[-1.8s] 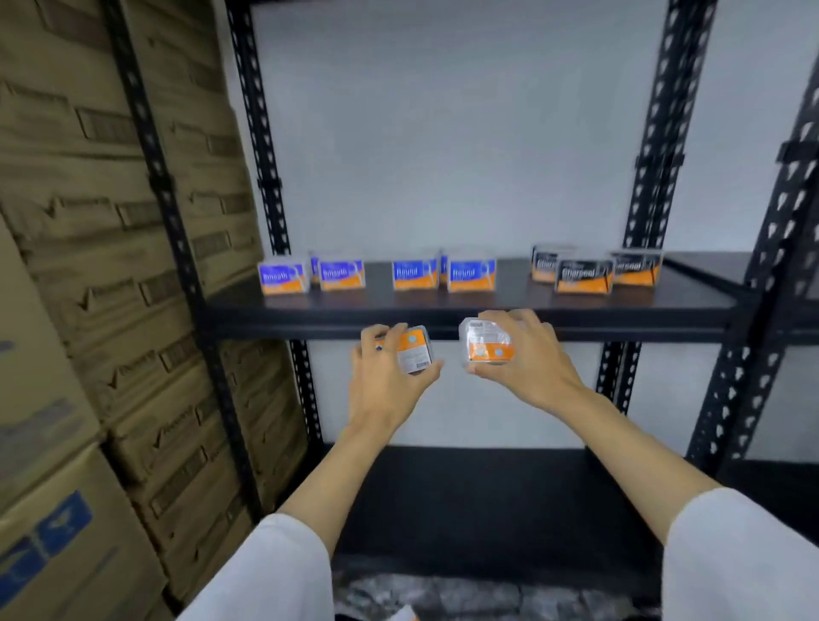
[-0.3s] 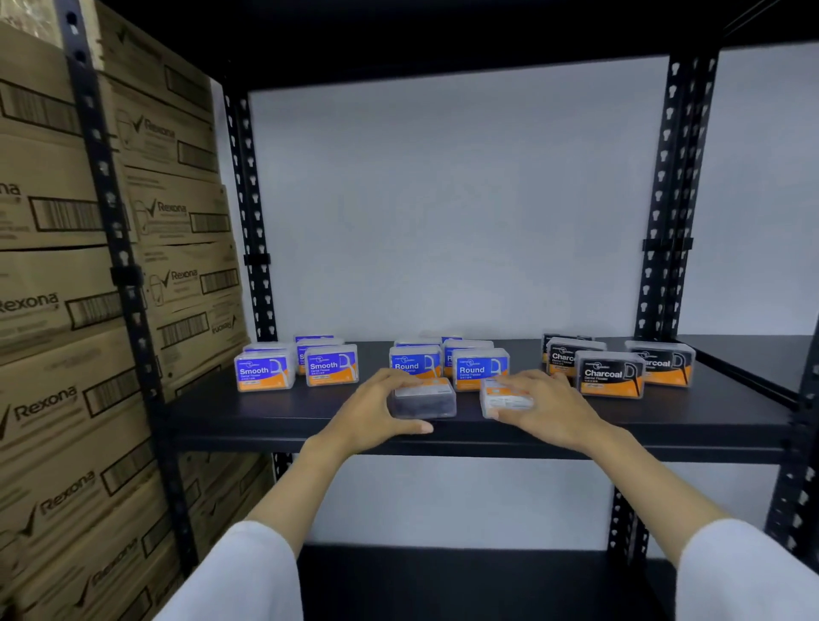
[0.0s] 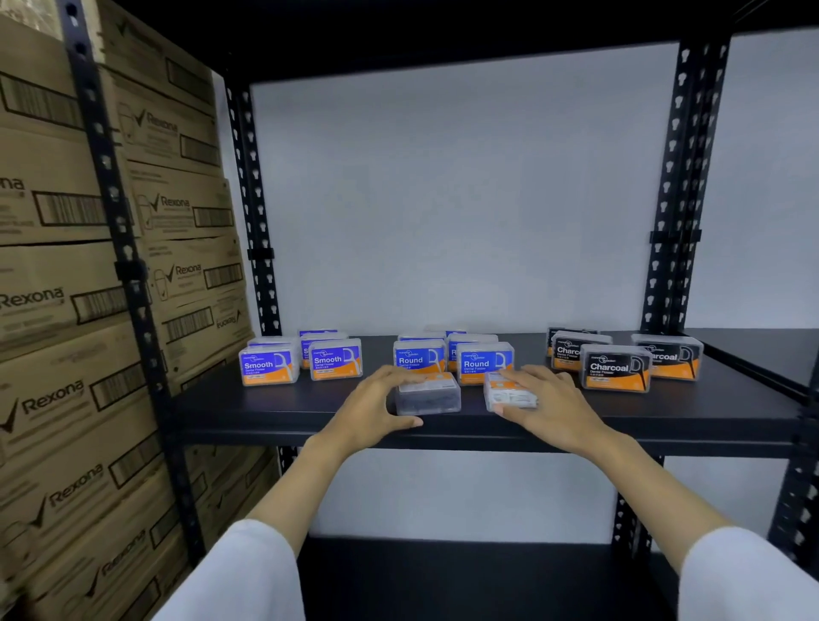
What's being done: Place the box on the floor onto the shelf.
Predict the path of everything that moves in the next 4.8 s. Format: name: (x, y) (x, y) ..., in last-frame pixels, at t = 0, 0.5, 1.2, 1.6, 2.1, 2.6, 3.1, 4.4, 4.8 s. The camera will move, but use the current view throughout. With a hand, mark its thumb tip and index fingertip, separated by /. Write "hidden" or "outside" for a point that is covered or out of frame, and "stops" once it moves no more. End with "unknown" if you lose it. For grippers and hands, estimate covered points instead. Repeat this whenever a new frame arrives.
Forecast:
black Charcoal flosser box: (426, 394) (430, 380) (425, 384) (449, 356) (648, 386) (688, 384) (680, 375) (689, 378) (689, 378)
blue Smooth flosser box: (511, 393) (510, 393) (521, 394) (521, 394) (521, 394) (521, 394) (521, 394) (437, 379) (375, 380)
left hand: (423, 420)/(424, 379) (424, 377)/(418, 365) (373, 385)/(373, 385) (383, 389)/(386, 392) (472, 393)/(463, 391) (470, 394)/(463, 393) (469, 390)/(463, 387) (443, 381)/(436, 344) (368, 387)/(376, 356)
right hand: (499, 405)/(502, 367) (499, 405)/(502, 367) (401, 386)/(389, 355) (439, 351)/(449, 328) (640, 371)/(644, 341) (694, 389)/(699, 356) (676, 378)/(673, 345) (511, 396)/(507, 398) (456, 396)/(458, 400)

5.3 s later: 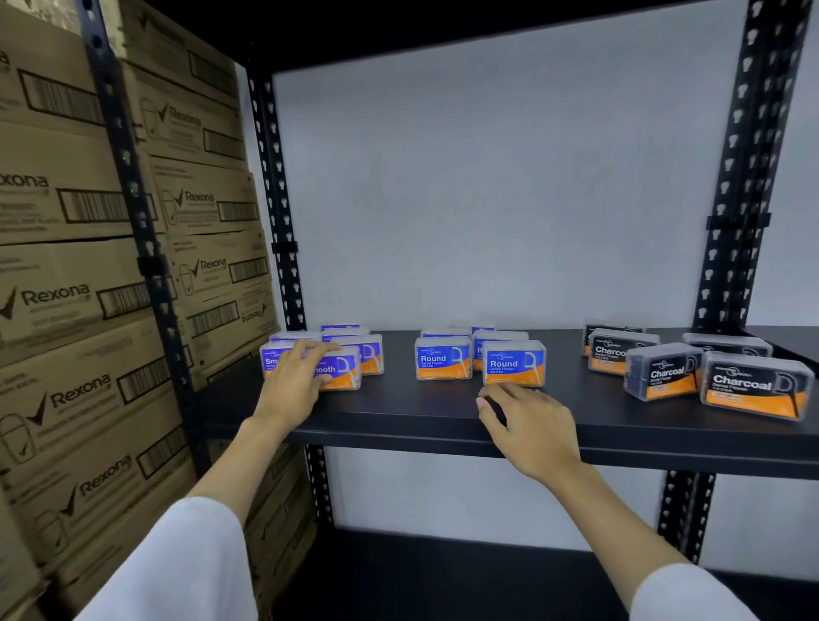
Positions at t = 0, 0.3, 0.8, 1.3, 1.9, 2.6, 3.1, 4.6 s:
black Charcoal flosser box: hidden hidden hidden hidden hidden outside outside (677, 386)
blue Round flosser box: hidden hidden hidden outside outside outside outside (499, 373)
left hand: (326, 375)/(333, 342) (329, 377)/(328, 337) (401, 406)/(403, 392) (449, 585)/(451, 582) outside outside outside (507, 384)/(475, 339)
right hand: (483, 401)/(484, 397) (483, 398)/(483, 395) (485, 399)/(490, 403) (535, 592)/(522, 575) outside outside outside (708, 415)/(677, 360)

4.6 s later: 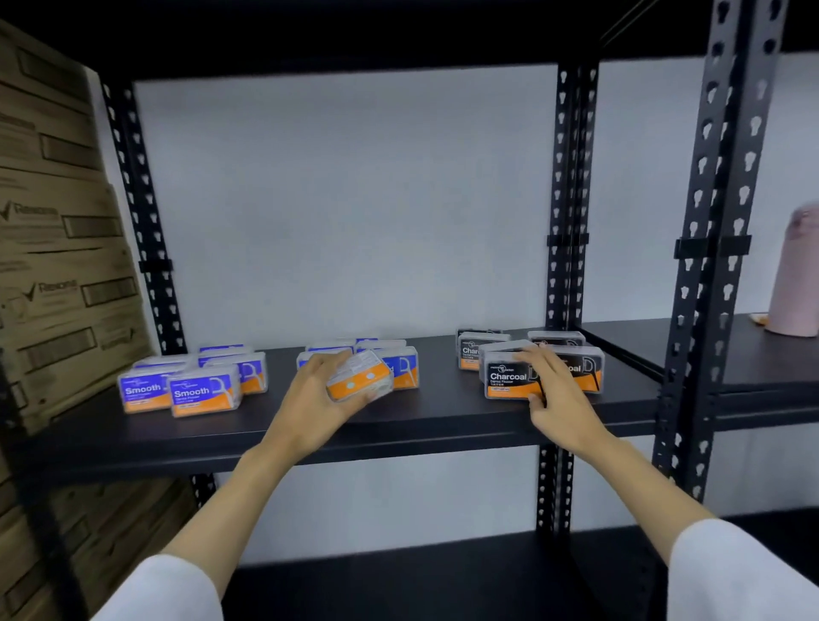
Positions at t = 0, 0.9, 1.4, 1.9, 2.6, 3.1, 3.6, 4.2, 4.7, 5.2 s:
black Charcoal flosser box: (575, 371) (575, 371) (575, 371) (575, 371) (575, 371) (575, 371) (575, 371) (575, 371) (565, 352) (551, 347)
blue Round flosser box: (360, 378) (344, 402) (330, 394) (321, 387) stops
black Charcoal flosser box: (557, 338) (557, 338) (557, 338) (557, 338) (557, 338) (553, 338) (553, 337) (543, 329) stops
black Charcoal flosser box: (481, 350) (481, 350) (481, 350) (481, 350) (481, 350) (481, 350) (481, 350) (488, 352) (492, 347) (499, 338)
black Charcoal flosser box: (477, 334) (477, 334) (477, 334) (477, 334) (477, 334) (477, 334) (492, 334) (498, 330) stops
left hand: (374, 388)/(348, 349) (351, 427)/(351, 383) (328, 384)/(326, 371) (319, 387)/(315, 359) (402, 329)/(409, 319) (490, 314)/(495, 310) (498, 331)/(503, 327) (491, 334)/(497, 334) (494, 336)/(499, 332) (496, 330)/(503, 331)
right hand: (536, 396)/(512, 353) (418, 395)/(414, 392) (421, 397)/(419, 404) (422, 395)/(418, 399) (455, 346)/(450, 335) (553, 326)/(547, 316) (555, 328)/(548, 327) (557, 338)/(548, 336) (566, 347)/(558, 329) (548, 335)/(539, 329)

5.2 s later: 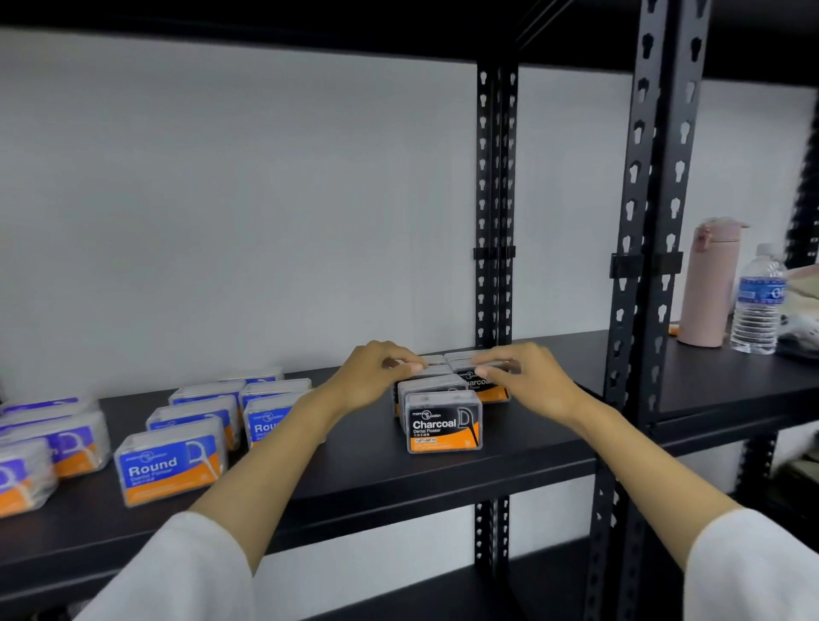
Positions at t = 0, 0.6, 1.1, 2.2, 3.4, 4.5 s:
black Charcoal flosser box: (482, 382) (483, 383) (482, 363) (502, 372) stops
black Charcoal flosser box: (444, 423) (511, 405) (493, 393) (511, 400) stops
blue Round flosser box: (171, 462) (171, 462) (171, 462) (171, 462) (181, 456) (205, 443)
black Charcoal flosser box: (429, 387) (423, 408) (430, 403) (448, 411) (441, 410) (441, 410)
black Charcoal flosser box: (463, 359) (463, 359) (472, 355) (487, 362) (480, 362) (480, 362)
black Charcoal flosser box: (422, 373) (423, 374) (422, 371) (440, 379) (433, 380) (433, 380)
blue Round flosser box: (275, 420) (275, 420) (275, 420) (275, 420) (287, 427) (299, 427)
left hand: (418, 363)/(428, 364) (412, 402)/(415, 388) (435, 399)/(425, 353) (466, 413)/(425, 351) (159, 468)/(170, 416) (207, 454)/(201, 399)
right hand: (479, 368)/(469, 360) (525, 409)/(511, 380) (486, 398)/(484, 346) (496, 420)/(473, 355) (290, 417)/(281, 396) (262, 444)/(269, 389)

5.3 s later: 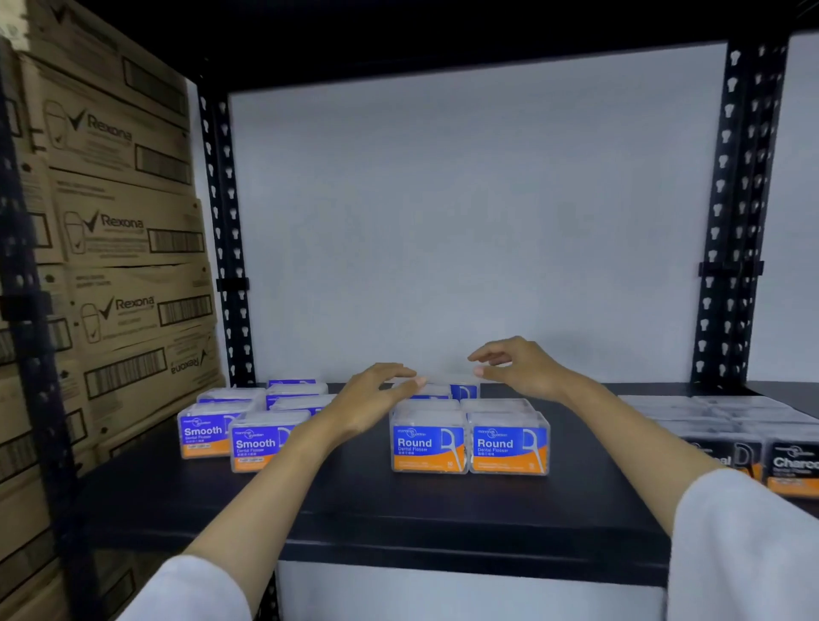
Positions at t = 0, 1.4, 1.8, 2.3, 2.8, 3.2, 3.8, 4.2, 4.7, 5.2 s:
blue Smooth flosser box: (269, 442) (269, 442) (269, 442) (269, 442) (281, 438) (294, 438) stops
blue Round flosser box: (458, 389) (494, 394) stops
left hand: (423, 381)/(419, 372) (454, 447)/(438, 389) (452, 447)/(436, 391) (376, 396)/(380, 384) (220, 428)/(234, 394) (212, 430)/(232, 406) (228, 464)/(236, 382) (233, 470)/(239, 405) (240, 463)/(239, 390) (233, 444)/(226, 401)
right hand: (472, 374)/(466, 361) (484, 409)/(485, 386) (481, 403)/(483, 388) (439, 394)/(429, 377) (270, 442)/(269, 401) (287, 435)/(279, 398) (289, 439)/(308, 395) (283, 444)/(303, 392) (284, 433)/(294, 395) (293, 378)/(299, 364)

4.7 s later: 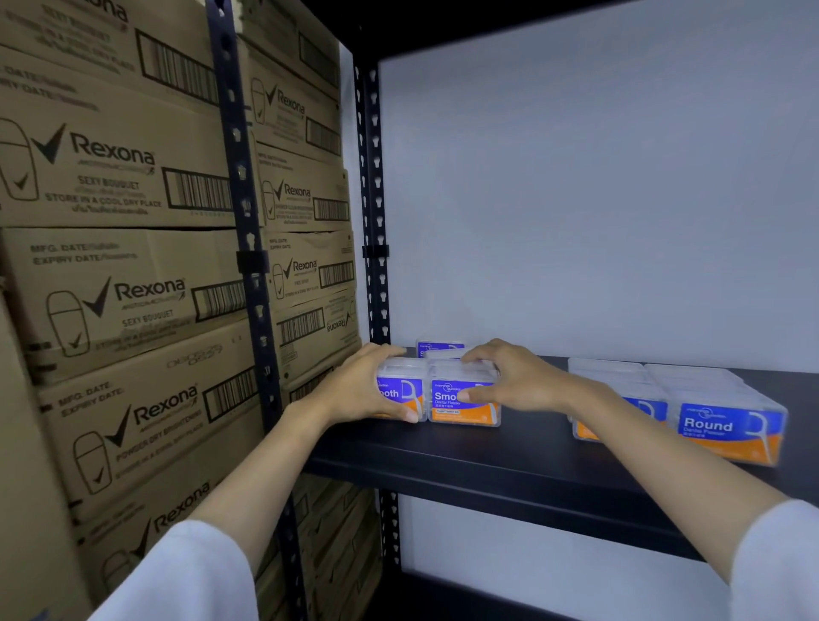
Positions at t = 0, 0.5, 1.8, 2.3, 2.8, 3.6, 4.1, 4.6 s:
blue Round flosser box: (607, 366) (607, 366) hidden hidden hidden hidden (619, 366) (626, 368)
blue Smooth flosser box: (440, 350) (440, 348) (454, 356) (462, 357) (466, 354) (475, 356) stops
blue Smooth flosser box: (403, 362) (398, 363) (398, 357) (402, 358) (411, 354) (416, 354) stops
left hand: (418, 415)/(406, 348) (412, 396)/(395, 357) (412, 402)/(390, 355) (410, 406)/(394, 362) (410, 401)/(403, 354) (465, 378)/(459, 325) (643, 447)/(606, 352) (644, 443)/(608, 358)
right hand: (460, 391)/(460, 356) (447, 341)/(448, 328) (443, 358)/(451, 371) (459, 389)/(464, 354) (455, 385)/(471, 348) (523, 375)/(530, 331) (723, 439)/(717, 356) (727, 434)/(720, 369)

